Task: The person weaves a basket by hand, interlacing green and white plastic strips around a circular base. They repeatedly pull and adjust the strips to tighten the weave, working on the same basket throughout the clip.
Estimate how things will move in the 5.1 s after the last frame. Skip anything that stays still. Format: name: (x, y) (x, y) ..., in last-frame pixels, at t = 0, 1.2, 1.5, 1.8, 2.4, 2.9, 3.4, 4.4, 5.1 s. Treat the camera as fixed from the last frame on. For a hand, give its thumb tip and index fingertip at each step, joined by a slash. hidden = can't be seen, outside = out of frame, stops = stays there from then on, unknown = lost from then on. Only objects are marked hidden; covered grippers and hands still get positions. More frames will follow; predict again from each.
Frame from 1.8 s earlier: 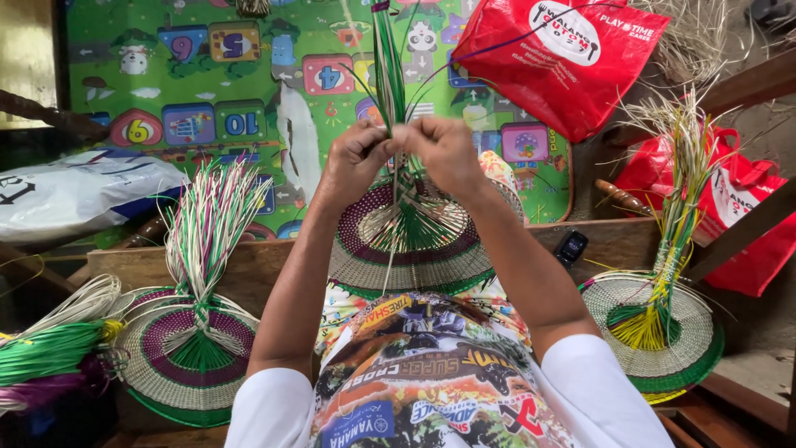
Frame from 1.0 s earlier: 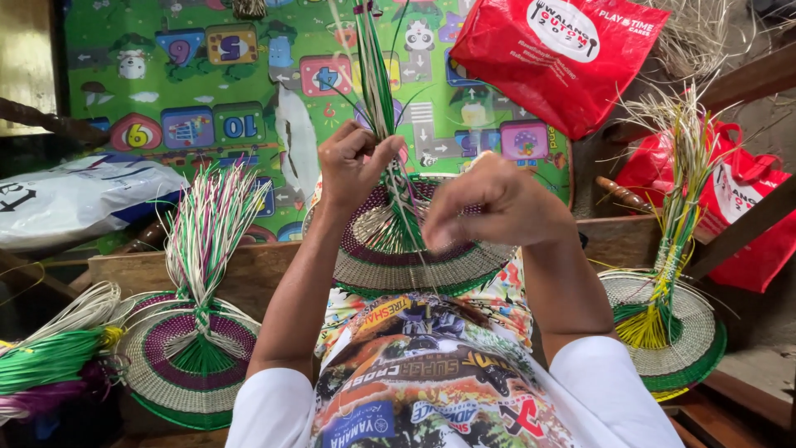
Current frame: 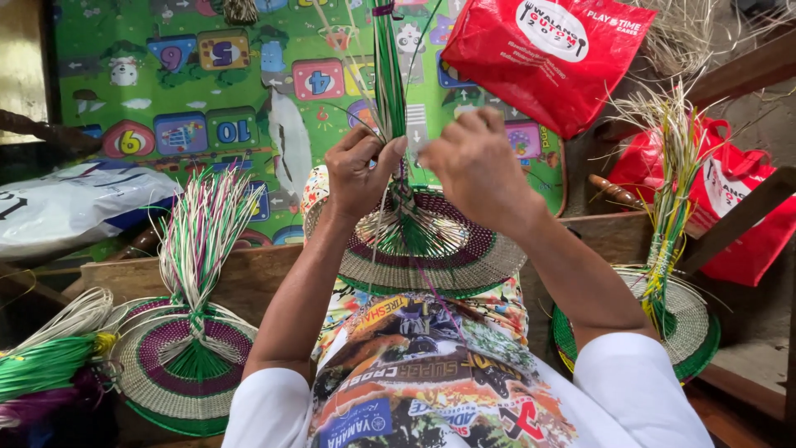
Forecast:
round woven fan, green, purple and cream, with a tied bundle of strips: (407, 221) (407, 238) (410, 249) (393, 245) (368, 214) (372, 206) (371, 210) (373, 209) (401, 207)
left hand: (401, 143)/(384, 162) (342, 170)/(343, 173) (356, 181)/(364, 182) (335, 173)/(320, 185) (359, 115)/(344, 137) (359, 110)/(328, 131) (354, 113)/(335, 136) (350, 116)/(330, 133) (396, 126)/(389, 136)
right hand: (419, 162)/(428, 156) (404, 205)/(408, 193) (386, 203)/(370, 141) (338, 204)/(335, 183) (346, 133)/(354, 131) (346, 73)/(349, 71) (365, 133)/(368, 134) (352, 165)/(364, 141) (394, 92)/(404, 84)

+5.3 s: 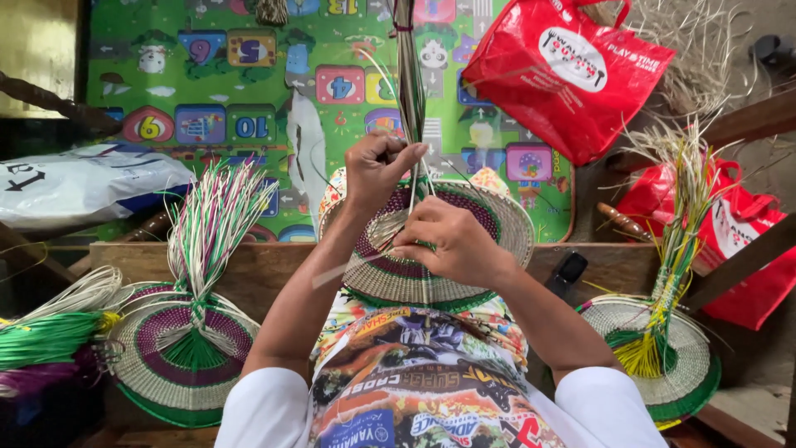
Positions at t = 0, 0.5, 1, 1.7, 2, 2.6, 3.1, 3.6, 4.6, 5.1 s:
round woven fan, green, purple and cream, with a tied bundle of strips: (420, 224) (431, 239) (432, 239) (440, 262) (416, 263) (403, 220) (401, 225) stops
left hand: (421, 147)/(405, 157) (447, 173)/(419, 171) (434, 153)/(414, 173) (437, 179)/(407, 190) (374, 189)/(347, 207) (383, 116)/(382, 118) (396, 134)/(393, 148) (393, 138)/(398, 156) (396, 143)/(371, 166) (404, 152)/(394, 160)
right hand: (391, 251)/(397, 244) (461, 121)/(461, 130) (439, 205)/(446, 210) (519, 150)/(503, 151) (370, 225)/(367, 202) (375, 139)/(393, 128) (378, 170)/(407, 141) (392, 157)/(395, 153) (406, 123)/(407, 103) (408, 171)/(421, 173)

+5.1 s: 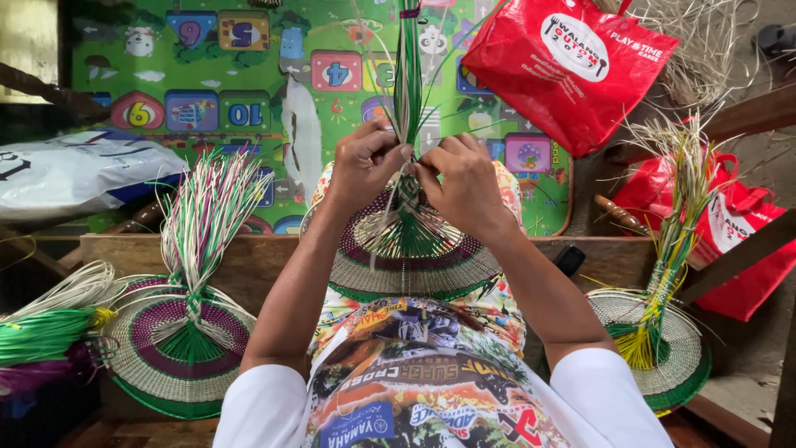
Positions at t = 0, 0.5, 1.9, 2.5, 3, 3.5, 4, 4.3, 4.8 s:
round woven fan, green, purple and cream, with a tied bundle of strips: (408, 227) (418, 229) (436, 246) (405, 235) (395, 243) (396, 240) (393, 213) (394, 221) (399, 223)
left hand: (410, 146)/(399, 153) (425, 153)/(408, 162) (408, 159)/(398, 166) (361, 160)/(352, 183) (366, 159)/(341, 180) (358, 158)/(343, 173) (355, 102)/(336, 128) (406, 137)/(389, 149) (412, 139)/(396, 158)
right hand: (413, 166)/(427, 168) (442, 125)/(445, 93) (400, 188)/(411, 151) (373, 148)/(379, 126) (408, 183)/(406, 197) (392, 88)/(375, 107) (349, 143)/(373, 123) (382, 181)/(411, 158) (428, 73)/(412, 59)

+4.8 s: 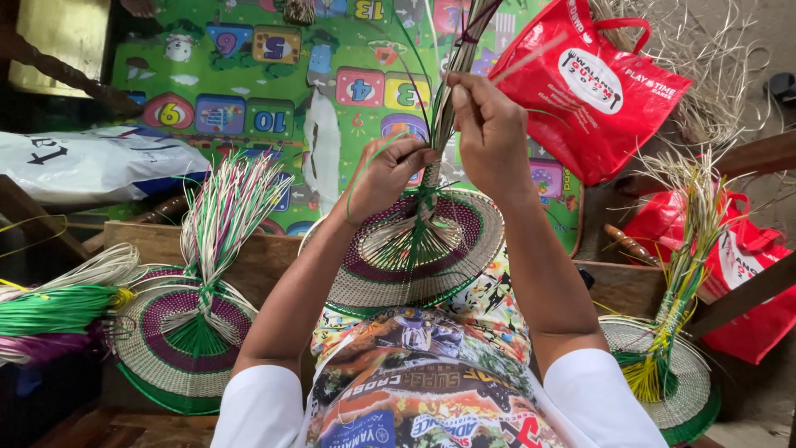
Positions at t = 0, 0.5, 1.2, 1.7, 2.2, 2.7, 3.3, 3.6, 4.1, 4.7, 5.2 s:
round woven fan, green, purple and cream, with a tied bundle of strips: (418, 230) (411, 230) (415, 234) (415, 236) (409, 235) (400, 234) (417, 241) (441, 247) (428, 238) stops
left hand: (436, 152)/(419, 169) (416, 143)/(416, 155) (430, 173)/(407, 170) (435, 158)/(426, 164) (418, 158)/(398, 173) (421, 158)/(390, 160) (435, 164)/(415, 174) (429, 150)/(422, 158) (410, 145)/(418, 141) (418, 152)/(418, 154) (417, 147)/(415, 156)
right hand: (458, 91)/(444, 78) (435, 196)/(433, 199) (457, 142)/(454, 153) (415, 166)/(415, 148) (471, 107)/(486, 121) (417, 267)/(413, 270) (645, 132)/(554, 158) (411, 181)/(431, 146) (412, 158)/(433, 144) (425, 146)/(428, 125) (418, 201)/(419, 202)

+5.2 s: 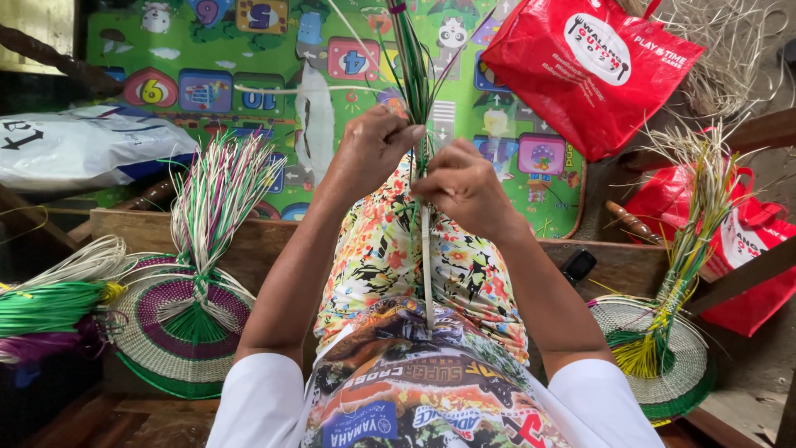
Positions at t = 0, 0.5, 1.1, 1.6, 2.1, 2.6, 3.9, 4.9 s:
round woven fan, green, purple and cream, with a tied bundle of strips: (424, 224) (424, 225) (415, 228) (416, 222) (427, 230) (421, 233) (433, 246) (425, 242)
left hand: (412, 129)/(410, 138) (419, 129)/(405, 144) (404, 127)/(386, 144) (395, 126)/(388, 137) (419, 144)/(418, 152) (417, 151)/(413, 150) (454, 177)/(425, 174) (387, 142)/(376, 161)
right hand: (414, 189)/(415, 189) (439, 137)/(437, 147) (401, 168)/(390, 148) (387, 172)/(407, 138) (416, 130)/(416, 124) (420, 169)/(428, 173) (520, 92)/(530, 112) (393, 131)/(399, 108)

